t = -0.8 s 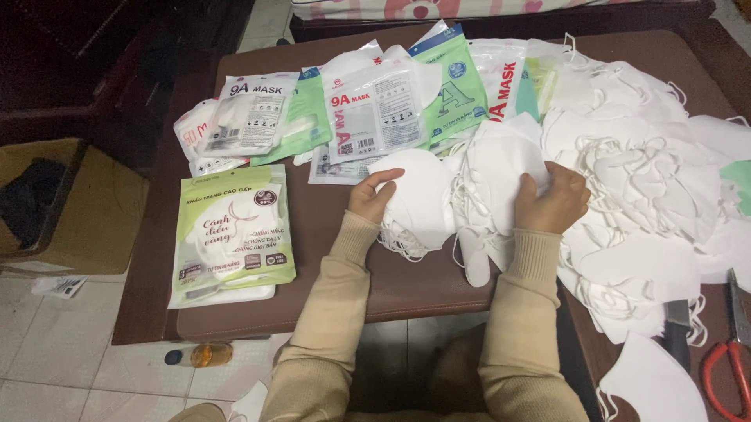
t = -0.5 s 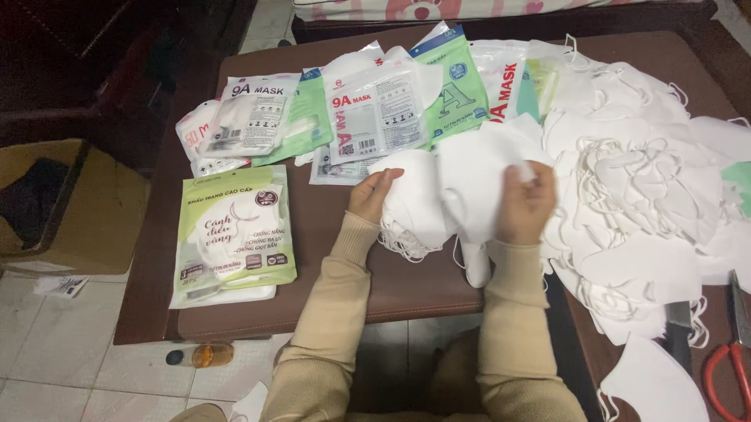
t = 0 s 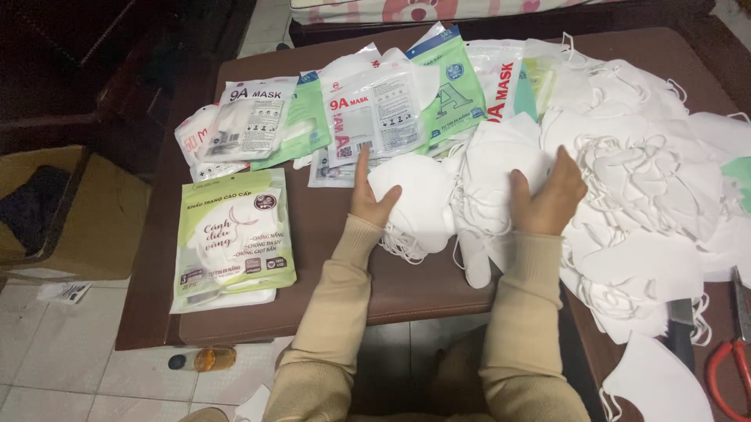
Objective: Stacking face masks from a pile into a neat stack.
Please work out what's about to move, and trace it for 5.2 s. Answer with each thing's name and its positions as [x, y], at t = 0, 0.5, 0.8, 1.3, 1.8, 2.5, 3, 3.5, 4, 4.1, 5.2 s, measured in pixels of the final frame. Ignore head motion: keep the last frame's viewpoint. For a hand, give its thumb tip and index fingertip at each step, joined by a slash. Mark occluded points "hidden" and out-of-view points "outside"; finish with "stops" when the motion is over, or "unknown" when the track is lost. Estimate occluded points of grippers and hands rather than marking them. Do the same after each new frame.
white face mask: [502, 170] [502, 170] [502, 170] [433, 185] [412, 195] hidden hidden hidden hidden hidden hidden
white face mask: hidden hidden hidden [510, 160] [502, 167] [416, 198] [406, 192] [406, 192] hidden hidden hidden
white face mask: hidden hidden hidden hidden hidden [504, 165] [504, 165] [507, 173] [419, 202] [416, 201] [415, 194]
left hand: [398, 187]/[360, 149] [395, 185]/[398, 173] [395, 186]/[398, 174] [389, 177]/[396, 173] [398, 186]/[352, 143] [402, 185]/[401, 184] [384, 175]/[337, 141] [389, 181]/[392, 171] [384, 173]/[399, 179] [380, 172]/[395, 178] [397, 181]/[394, 172]
right hand: [515, 170]/[563, 145] [528, 174]/[531, 173] [515, 178]/[546, 155] [458, 178]/[470, 173] [505, 192]/[529, 174] [420, 194]/[450, 159] [512, 189]/[548, 167] [556, 167]/[565, 170] [459, 175]/[462, 168] [452, 181]/[459, 165] [508, 188]/[521, 182]

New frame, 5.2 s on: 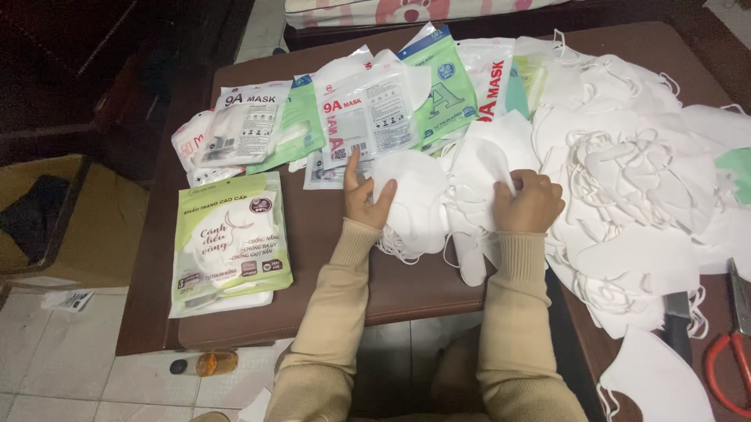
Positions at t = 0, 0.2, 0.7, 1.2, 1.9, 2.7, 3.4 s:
white face mask: [493, 164] [498, 164] [408, 194] [407, 197] hidden hidden hidden
white face mask: hidden hidden [498, 160] [494, 158] [398, 186] [403, 193] hidden
white face mask: hidden hidden hidden hidden [497, 163] [498, 174] [414, 198]
left hand: [391, 181]/[387, 172] [384, 176]/[385, 179] [393, 184]/[368, 151] [383, 186]/[385, 177] [377, 169]/[381, 165] [387, 187]/[391, 174] [394, 183]/[398, 177]
right hand: [501, 186]/[514, 179] [523, 168]/[535, 166] [418, 194]/[428, 168] [490, 182]/[530, 154] [412, 204]/[418, 190] [515, 173]/[532, 168] [445, 178]/[455, 161]

